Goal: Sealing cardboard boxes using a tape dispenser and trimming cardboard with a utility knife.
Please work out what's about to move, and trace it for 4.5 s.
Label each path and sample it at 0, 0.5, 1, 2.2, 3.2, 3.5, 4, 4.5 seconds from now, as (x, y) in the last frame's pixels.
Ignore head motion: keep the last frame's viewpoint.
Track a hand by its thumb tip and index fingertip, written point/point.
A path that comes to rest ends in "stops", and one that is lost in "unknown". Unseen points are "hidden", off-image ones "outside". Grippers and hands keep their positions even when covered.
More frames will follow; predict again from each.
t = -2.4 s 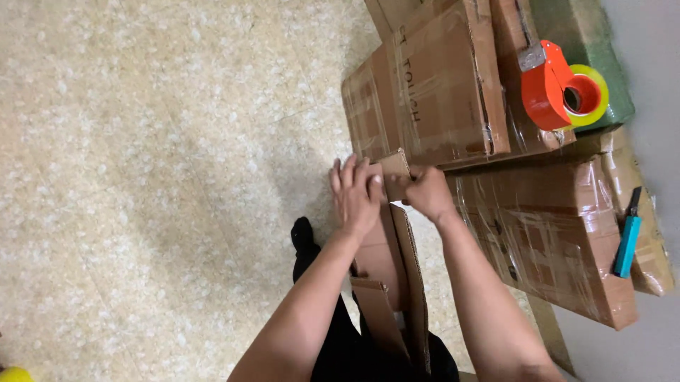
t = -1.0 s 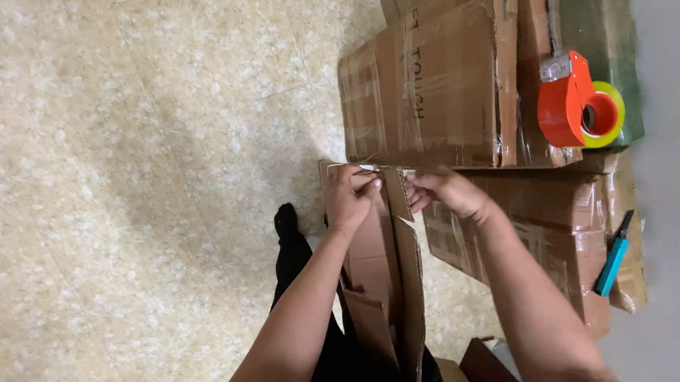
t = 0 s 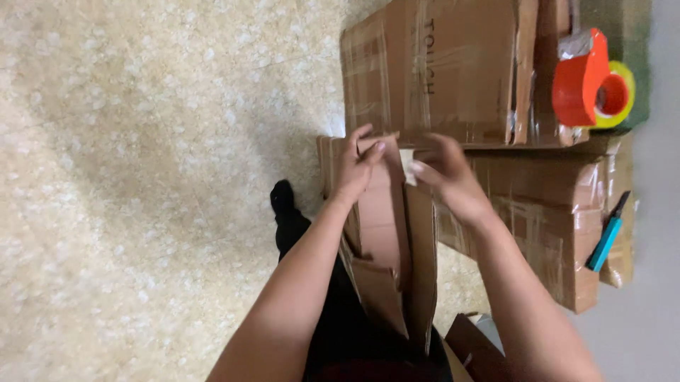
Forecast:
narrow brown cardboard box: (380, 228) (372, 238) (354, 264) (374, 260) (341, 235) (367, 234) (375, 226) (382, 221)
left hand: (384, 146)/(373, 127) (371, 295)/(381, 254) (374, 300)/(374, 259) (366, 248)/(362, 244) (328, 169)/(334, 168) (353, 177)/(366, 171) (380, 159)/(385, 148) (389, 147)/(408, 154)
right hand: (407, 176)/(419, 145) (410, 295)/(403, 268) (400, 277)/(391, 258) (416, 243)/(432, 239) (404, 208)/(393, 193) (402, 202)/(425, 192) (390, 182)/(417, 164) (405, 169)/(413, 154)

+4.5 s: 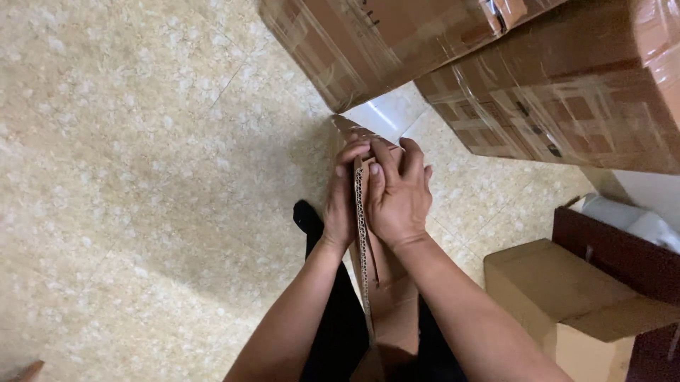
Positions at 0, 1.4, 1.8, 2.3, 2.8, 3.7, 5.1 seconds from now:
narrow brown cardboard box: (380, 249) (385, 222) (379, 242) (383, 228) (380, 248) (415, 243) (359, 234)
left hand: (337, 169)/(367, 149) (394, 164)/(390, 148) (368, 171)/(354, 142) (394, 273)/(338, 261) (390, 275)/(338, 261) (413, 161)/(398, 161) (412, 313)/(400, 295)
right hand: (374, 168)/(375, 140) (405, 189)/(404, 158) (377, 231)/(411, 164) (391, 227)/(411, 170) (383, 232)/(409, 174) (428, 204)/(403, 177) (369, 243)/(391, 184)

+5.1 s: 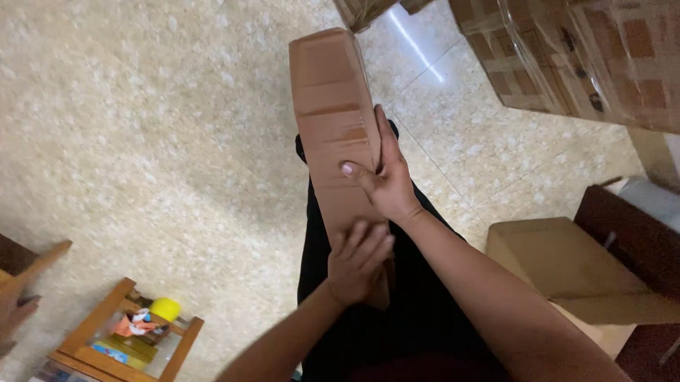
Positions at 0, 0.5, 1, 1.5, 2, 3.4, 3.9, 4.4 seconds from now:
narrow brown cardboard box: (340, 159) (352, 164) (371, 157) (350, 139) (356, 147) (351, 97) (359, 106) (366, 130)
left hand: (379, 253)/(370, 231) (398, 277)/(397, 264) (411, 273)/(413, 255) (373, 229)/(388, 233) (358, 102)/(375, 87) (365, 53)/(358, 73) (355, 79)/(349, 94) (368, 60)/(359, 99)
right hand: (346, 166)/(382, 109) (345, 164)/(378, 119) (362, 165)/(383, 145) (358, 167)/(379, 152) (378, 206)/(402, 187) (355, 179)/(379, 140) (369, 183)/(377, 167) outside

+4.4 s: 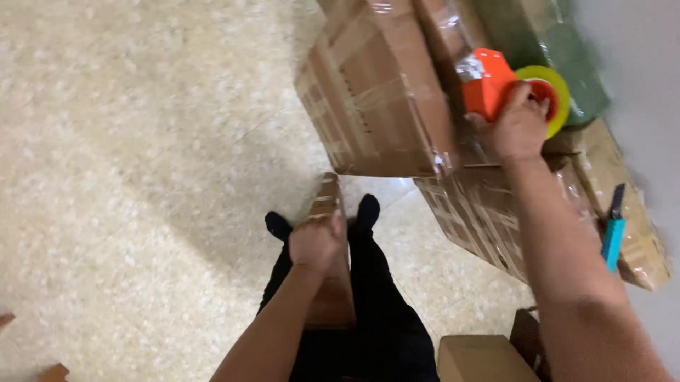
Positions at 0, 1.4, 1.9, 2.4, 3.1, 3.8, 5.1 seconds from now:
narrow brown cardboard box: (329, 255) (320, 292) (346, 239) (300, 251) (334, 244) (344, 242) (337, 262)
orange tape dispenser with yellow roll: (508, 93) (396, 346) hidden hidden (431, 258) (392, 226) (354, 369)
left hand: (338, 214)/(327, 236) (280, 257)/(280, 255) (320, 205)/(322, 204) (353, 261)/(347, 258) (346, 260)/(342, 261) (375, 199)/(371, 197) (310, 297)/(314, 296)
right hand: (472, 118)/(518, 85) (396, 364)/(396, 312) unknown

